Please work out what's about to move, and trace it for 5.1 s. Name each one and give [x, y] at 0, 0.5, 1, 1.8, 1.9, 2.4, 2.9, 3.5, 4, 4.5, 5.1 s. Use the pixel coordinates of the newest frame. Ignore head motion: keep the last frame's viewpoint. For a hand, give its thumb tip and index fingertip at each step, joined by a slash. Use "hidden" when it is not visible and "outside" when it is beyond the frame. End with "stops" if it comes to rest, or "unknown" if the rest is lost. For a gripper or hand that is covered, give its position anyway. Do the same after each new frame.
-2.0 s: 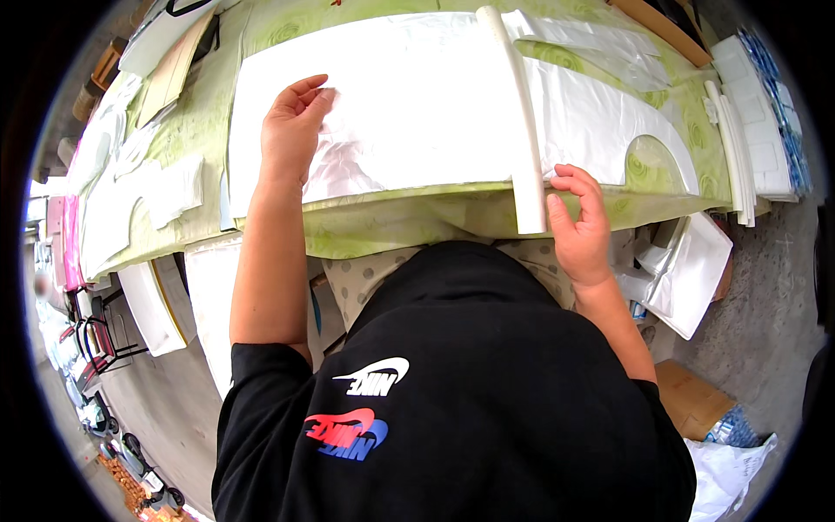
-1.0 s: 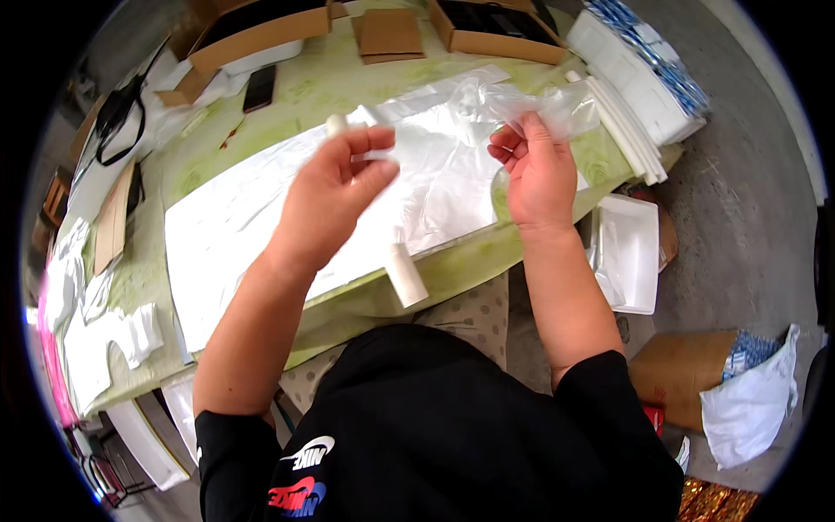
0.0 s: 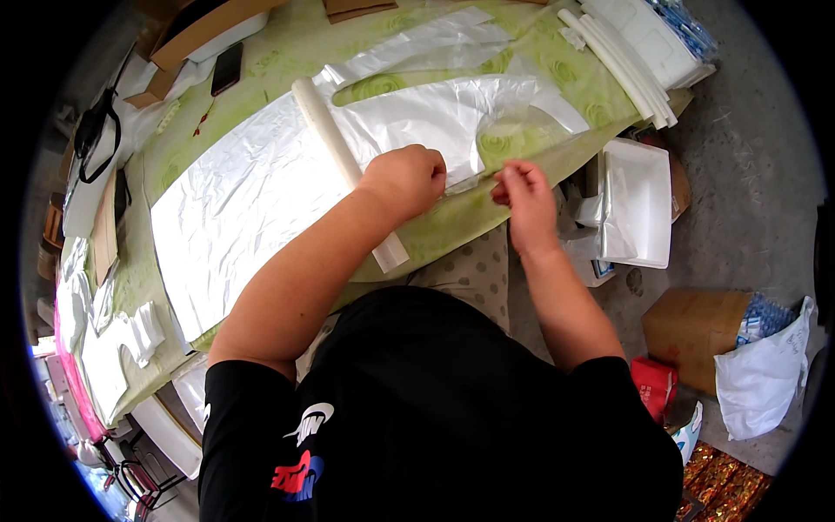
white foam rod: [348, 170] [348, 170] [348, 170] [348, 170] [348, 170] [348, 170] [348, 170] [322, 178] [288, 198] [268, 207] [269, 206]
thin white plastic apron: [333, 183] [328, 179] [325, 174] [324, 169] [319, 168] [289, 193] [276, 209] [250, 206] [230, 219] [221, 220] [221, 231]
left hand: [438, 179]/[432, 175] [428, 155]/[421, 151] [436, 138]/[431, 138] [418, 160]/[407, 140] [412, 112]/[404, 95] [214, 180]/[211, 170] [267, 187]/[250, 163] [321, 183]/[318, 140] [317, 207]/[313, 182] [287, 228]/[285, 214] [288, 217]/[288, 208]
right hand: [510, 166]/[505, 163] [456, 165]/[452, 154] [453, 143]/[457, 140] [437, 96]/[447, 42] [413, 129]/[393, 84] [514, 106]/[535, 78] [463, 165]/[460, 145] [364, 256]/[348, 237] [334, 187]/[319, 160] [411, 65]/[433, 45] [319, 140]/[318, 105]

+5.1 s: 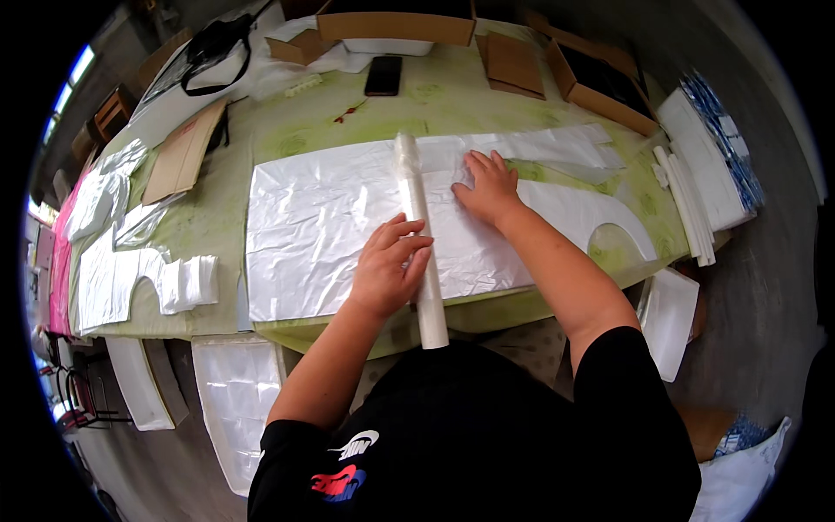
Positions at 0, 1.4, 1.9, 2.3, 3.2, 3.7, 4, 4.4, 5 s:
white foam rod: [421, 235] [312, 252] [262, 256] [259, 245] [453, 251] [456, 253] [456, 252] [472, 266] [552, 365]
thin white plastic apron: [346, 232] [302, 250] [262, 253] [259, 245] [447, 242] [450, 245] [449, 243] [452, 244] [451, 234]
left hand: [424, 251]/[425, 243] [315, 263]/[310, 248] [289, 249]/[266, 207] [269, 233]/[241, 199] [392, 155]/[381, 147] [400, 156]/[392, 167] [399, 151]/[392, 162] [393, 160]/[391, 169] [402, 167]/[401, 159]
right hand: [452, 191]/[459, 159] [374, 340]/[362, 338] [388, 350]/[375, 348] [399, 341]/[383, 326] [482, 323]/[474, 276] [490, 325]/[481, 276] [490, 325]/[481, 276] [497, 335]/[501, 271] [584, 422]/[583, 394]

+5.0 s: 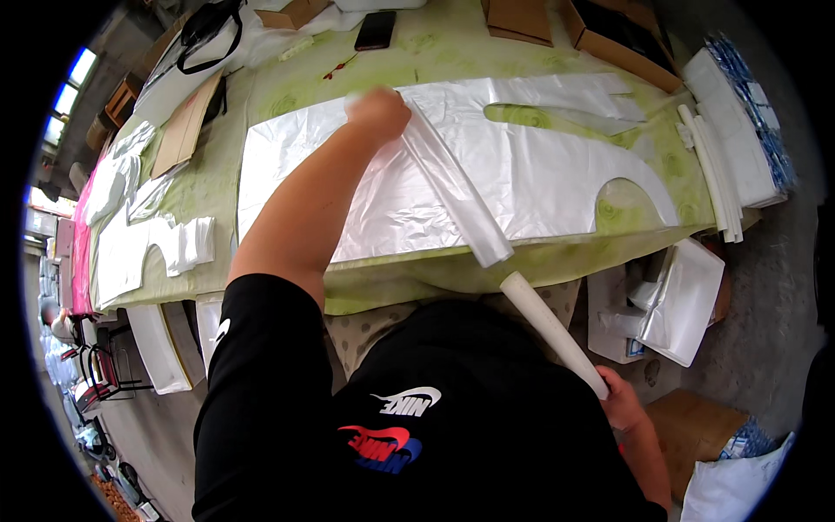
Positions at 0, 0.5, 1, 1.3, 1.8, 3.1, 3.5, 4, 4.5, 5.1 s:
white foam rod: [556, 333] [524, 225] [508, 145] [533, 139] stops
thin white plastic apron: [454, 185] [448, 187] [456, 193] [457, 187] [456, 206] [466, 188] [477, 226] [486, 208] [487, 209] [479, 222]
left hand: [399, 117]/[400, 109] [460, 266]/[483, 216] [435, 250]/[471, 211] [435, 259]/[470, 219] [442, 266]/[459, 239] [479, 243]/[475, 181] [457, 275]/[481, 228] [455, 222]/[465, 200] [481, 231]/[490, 190] [445, 278]/[452, 273]
right hand: [586, 400]/[589, 369] [579, 299]/[586, 262] [560, 187]/[559, 156] [531, 217]/[527, 177] [481, 260]/[473, 242] [475, 193]/[485, 184] [487, 270]/[487, 247] [497, 239]/[504, 232] [497, 216]/[506, 201] [485, 235]/[485, 201]

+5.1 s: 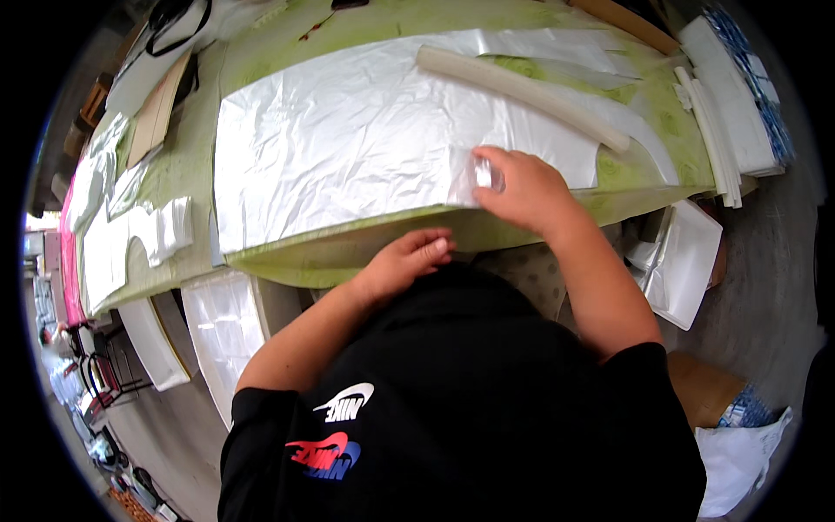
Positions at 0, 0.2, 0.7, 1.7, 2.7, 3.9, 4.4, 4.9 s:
white foam rod: [527, 91] [527, 91] [527, 91] [518, 88] [491, 130] [474, 136] stops
thin white plastic apron: [475, 176] [446, 242] [356, 224] hidden hidden hidden hidden hidden
thin white plastic apron: [389, 128] [389, 128] [389, 128] [389, 128] [389, 128] [428, 136] [422, 137] [418, 133]
left hand: [440, 237]/[447, 232] [434, 220]/[448, 222] [329, 212]/[321, 201] [184, 205]/[179, 194] unknown
right hand: [481, 190]/[480, 154] [459, 232]/[454, 196] [439, 217]/[436, 200] [583, 134]/[584, 103] [498, 208]/[516, 154] [587, 179]/[594, 163] [583, 190]/[584, 177] [549, 146]/[549, 107]

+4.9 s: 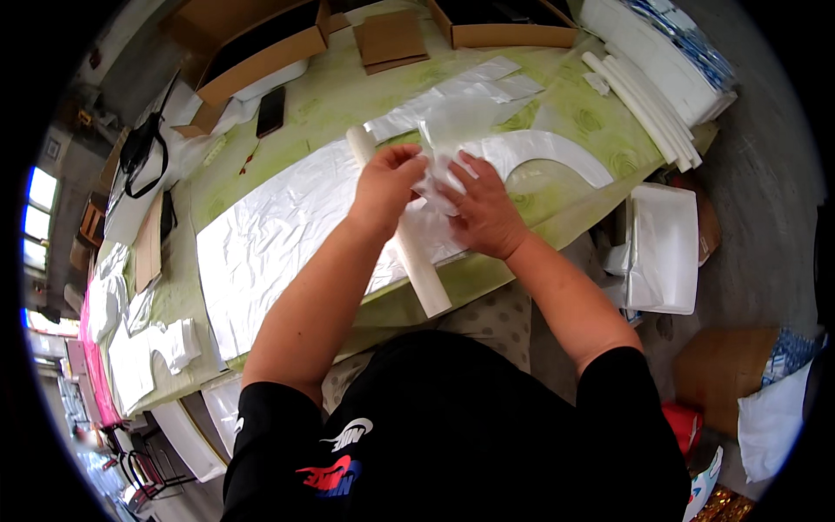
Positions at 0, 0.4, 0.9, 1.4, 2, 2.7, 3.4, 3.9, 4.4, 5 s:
white foam rod: [397, 222] [397, 222] [386, 224] [368, 232] [337, 250] [337, 249] [308, 258] [281, 273] [229, 293] [237, 282]
thin white plastic apron: [368, 222] [341, 240] [328, 237] [315, 248] [304, 255] [304, 257] [291, 251] [279, 260] [256, 275] [261, 264]
left hand: [423, 157]/[414, 149] [293, 231]/[280, 216] [377, 245]/[359, 201] [367, 237]/[370, 216] [344, 278]/[335, 250] [343, 277]/[334, 250] [298, 255]/[314, 243] [292, 287]/[292, 267] [236, 302]/[214, 274] [227, 262]/[212, 249]
right hand: [458, 207]/[436, 175] [465, 186]/[467, 155] [437, 240]/[428, 215] [394, 258]/[385, 232] [411, 136]/[428, 108] [402, 178]/[413, 140] [305, 302]/[294, 298] [293, 357]/[284, 356] [333, 352]/[320, 351] [339, 343]/[319, 328]

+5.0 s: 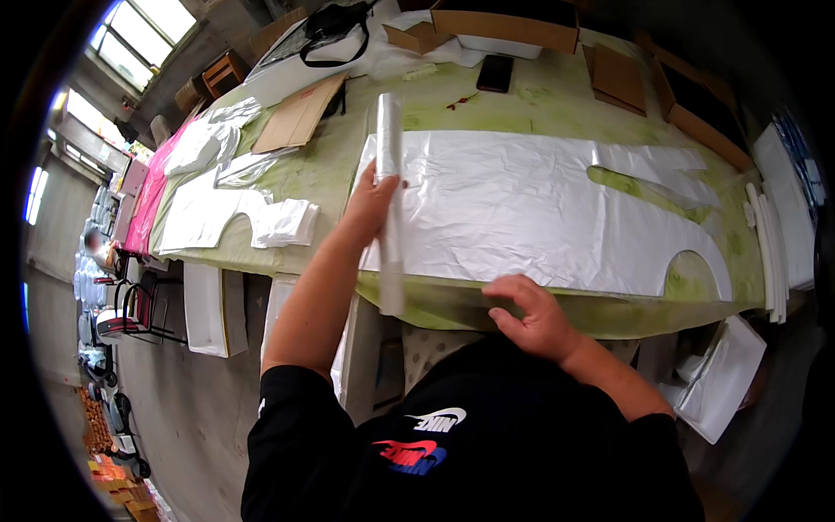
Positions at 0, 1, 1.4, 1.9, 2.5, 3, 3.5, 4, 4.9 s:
white foam rod: [390, 202] [524, 241] [523, 253] [575, 328] [618, 309] [591, 205] [610, 194] [622, 201] [622, 201]
thin white plastic apron: [390, 198] [522, 232] [520, 242] [523, 240] [545, 243] [543, 255] [547, 252] [553, 254] [558, 223]
left hand: [396, 178]/[378, 158] [491, 145]/[482, 135] [483, 147]/[480, 155] [486, 157]/[478, 146] [539, 297]/[563, 245] [515, 301]/[558, 279] [517, 292]/[557, 266] [521, 291]/[554, 264] [542, 249]/[528, 196]
right hand: [494, 315]/[487, 292] [547, 323]/[552, 276] [547, 329]/[561, 277] [612, 444]/[616, 407] [629, 401]/[640, 370] [628, 255]/[638, 230] [641, 245]/[654, 220] [567, 305]/[556, 268] [564, 237]/[569, 239]

